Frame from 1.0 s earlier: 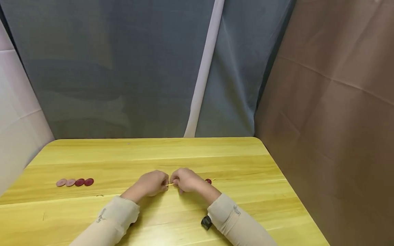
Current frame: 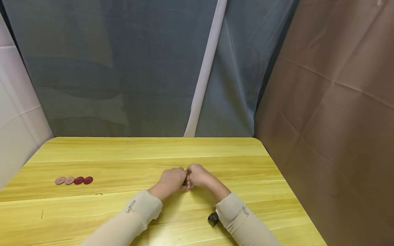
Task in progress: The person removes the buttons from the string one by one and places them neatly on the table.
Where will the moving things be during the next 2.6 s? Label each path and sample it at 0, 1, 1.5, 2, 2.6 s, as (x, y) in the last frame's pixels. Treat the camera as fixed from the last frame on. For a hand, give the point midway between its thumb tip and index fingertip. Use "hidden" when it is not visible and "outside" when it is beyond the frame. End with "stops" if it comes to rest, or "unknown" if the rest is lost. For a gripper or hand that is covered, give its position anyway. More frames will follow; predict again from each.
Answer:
brown button: (185, 182) (177, 181) (176, 182) (172, 183) (167, 183)
left hand: (177, 186) (169, 182) (168, 182) (165, 183) (160, 183)
right hand: (180, 177) (177, 183) (175, 181) stops

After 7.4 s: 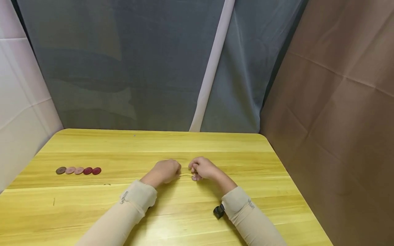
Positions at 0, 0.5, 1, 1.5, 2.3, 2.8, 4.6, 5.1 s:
yellow string: (185, 174) (188, 176) (188, 175) (189, 174) (187, 173) (184, 173) (174, 175) (174, 174)
pink button: (195, 178) (193, 178) (193, 176) (187, 175) (184, 175) (177, 174) hidden hidden
left hand: (170, 176) (179, 179) (181, 177) (177, 174) (176, 175) (170, 174) unknown
right hand: (183, 166) (185, 167) (186, 170) (184, 174) stops

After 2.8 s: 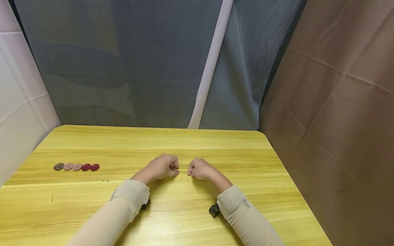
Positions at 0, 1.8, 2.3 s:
yellow string: (183, 170) (173, 172) (173, 171)

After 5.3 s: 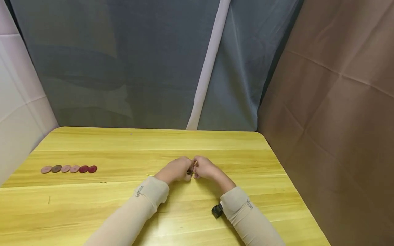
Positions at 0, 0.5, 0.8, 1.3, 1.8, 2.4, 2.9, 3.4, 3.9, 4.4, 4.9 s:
yellow string: (170, 173) (188, 171) (188, 171) (187, 170) (184, 170) (182, 169) (180, 169) (178, 169) (176, 169) (172, 169) (172, 170)
brown button: (189, 172) (186, 170) (185, 170) (183, 171) (178, 171) (173, 170) (169, 169) (163, 169) (158, 168) (150, 169) (131, 167)
left hand: (179, 174) (178, 171) (177, 171) (175, 171) (170, 170) (166, 169) (161, 169) (156, 168) (150, 168) (142, 168) (124, 168)

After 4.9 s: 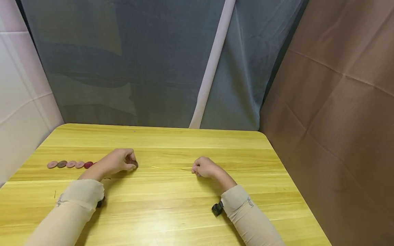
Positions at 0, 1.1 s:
brown button: (135, 164) (106, 164)
left hand: (128, 165) (101, 162)

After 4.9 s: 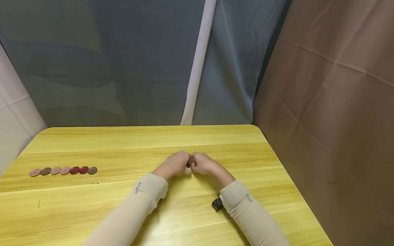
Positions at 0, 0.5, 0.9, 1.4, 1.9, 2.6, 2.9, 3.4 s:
yellow string: (147, 172) (188, 166) (187, 165) (185, 166) (184, 166) (180, 166) (179, 166) (176, 167)
brown button: (188, 165) (184, 164) (183, 165) (181, 166) (178, 167) (171, 168) (167, 167) (161, 166)
left hand: (179, 169) (176, 166) (175, 166) (172, 167) (170, 167) (162, 167) (159, 166) (153, 166)

